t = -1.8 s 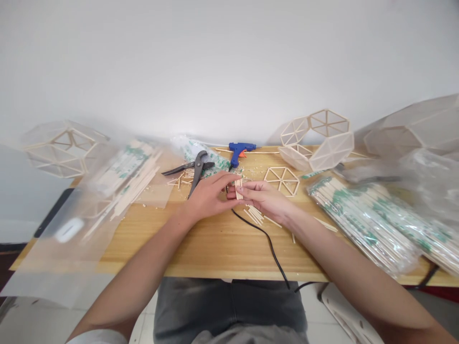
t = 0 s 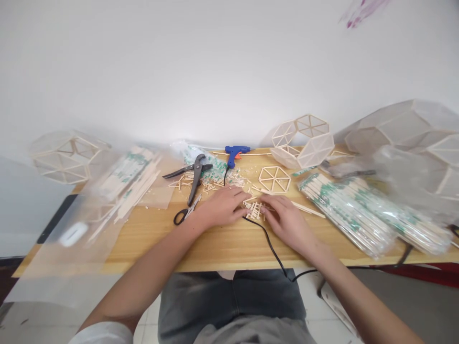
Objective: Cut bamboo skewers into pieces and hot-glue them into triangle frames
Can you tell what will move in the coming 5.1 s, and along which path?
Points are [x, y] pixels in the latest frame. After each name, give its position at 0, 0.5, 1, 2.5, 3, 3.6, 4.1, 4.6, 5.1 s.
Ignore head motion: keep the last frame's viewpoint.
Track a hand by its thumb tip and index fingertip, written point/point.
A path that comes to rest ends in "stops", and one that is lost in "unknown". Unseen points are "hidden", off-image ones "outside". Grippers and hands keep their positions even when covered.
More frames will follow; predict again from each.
pair of long bamboo sticks: [299, 206] [299, 206] [299, 206] [299, 206] [293, 204] [286, 198] [281, 195] [272, 190] [272, 190]
left hand: [249, 210]/[250, 200] [242, 197]/[241, 200] [245, 196]/[242, 198] [239, 193]/[243, 195] [237, 196]/[251, 190] [243, 196]/[245, 185] [246, 195]/[247, 181] [243, 201]/[244, 198] [236, 196]/[235, 198]
right hand: [263, 208]/[256, 200] [262, 210]/[255, 205] [263, 208]/[256, 203] [257, 215]/[254, 205] [272, 208]/[267, 198] [280, 204]/[280, 192] [277, 204]/[277, 191] [276, 204]/[275, 193] [275, 204]/[273, 194]

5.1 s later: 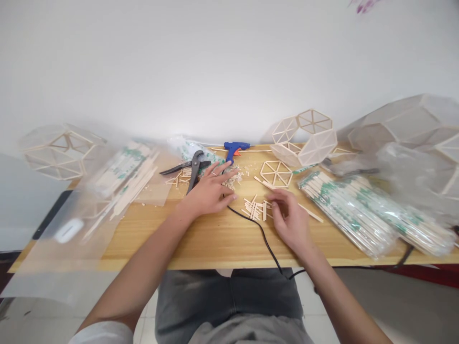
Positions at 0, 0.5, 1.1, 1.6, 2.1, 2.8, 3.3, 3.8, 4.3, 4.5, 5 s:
left hand: [234, 194]/[233, 196] [219, 182]/[217, 189] [232, 191]/[227, 186] [221, 181]/[217, 181] [221, 180]/[219, 180] [219, 188]/[218, 173] [216, 178]/[218, 163] [216, 187]/[220, 160] [220, 195]/[225, 171] [216, 177]/[222, 167] [232, 199]/[233, 199]
right hand: [275, 203]/[273, 192] [274, 203]/[270, 196] [273, 204]/[269, 198] [274, 203]/[269, 198] [273, 204]/[268, 200] [273, 204]/[268, 200] [273, 204]/[267, 200] [273, 204]/[267, 201] [273, 204]/[267, 200] [273, 204]/[267, 201] [273, 218]/[272, 215]

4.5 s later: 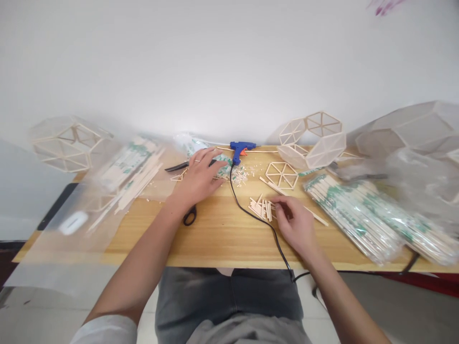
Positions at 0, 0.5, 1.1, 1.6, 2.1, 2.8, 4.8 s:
blue hot glue gun: [240, 149] [240, 149] [240, 149] [245, 148] [241, 123] [208, 124] [225, 139]
left hand: [223, 176]/[228, 165] [238, 198]/[238, 198] [241, 195]/[243, 192] [248, 160]/[242, 163] [251, 134]/[242, 144] [239, 142]/[231, 146] [233, 160]/[235, 162]
right hand: [279, 206]/[272, 201] [279, 219]/[277, 216] [300, 218]/[300, 218] [319, 214]/[311, 205] [341, 207]/[331, 197] [321, 185]/[313, 185] [422, 217]/[408, 218]

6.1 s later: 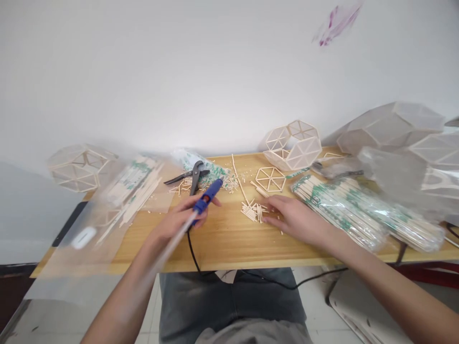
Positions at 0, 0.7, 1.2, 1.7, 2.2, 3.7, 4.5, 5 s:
blue hot glue gun: [204, 185] [199, 186] [194, 181] [185, 171] [187, 171] [188, 171] [190, 171] [192, 172]
right hand: [266, 216]/[261, 210] [233, 177]/[231, 184] [240, 166]/[248, 176] [246, 165]/[253, 179] [242, 172]/[249, 179] [240, 176]/[252, 181] [249, 172]/[244, 168] [255, 191]/[254, 192]

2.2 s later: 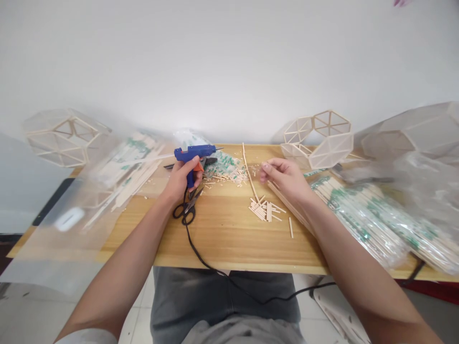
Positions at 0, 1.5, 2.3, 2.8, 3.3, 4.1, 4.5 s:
right hand: [262, 164]/[264, 173] [258, 170]/[268, 176] [264, 165]/[258, 159] [268, 187]/[267, 189] [279, 207]/[276, 211] [267, 188]/[266, 192] [262, 190]/[263, 193]

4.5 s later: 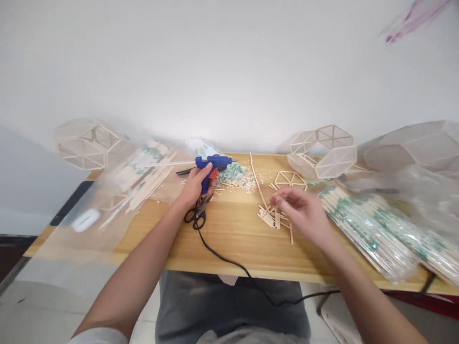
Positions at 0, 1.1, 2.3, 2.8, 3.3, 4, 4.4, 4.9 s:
blue hot glue gun: [211, 165] [209, 163] [217, 168] [220, 170] [220, 170] [219, 170] [217, 168] [214, 168]
single long bamboo skewer: [256, 181] [256, 181] [256, 181] [256, 181] [256, 181] [256, 181] [257, 180] [257, 171]
left hand: [214, 163]/[217, 175] [212, 162]/[213, 176] [239, 184]/[231, 182] [237, 185]/[230, 185] [235, 185]/[229, 185] [233, 179]/[228, 182] [229, 171]/[227, 180] [224, 170]/[225, 183]
right hand: [273, 197]/[273, 199] [276, 187]/[278, 195] [243, 193]/[230, 185] [248, 196]/[233, 184] [246, 197]/[233, 187] [249, 188]/[247, 186] [263, 195]/[263, 190] [280, 187]/[278, 184]

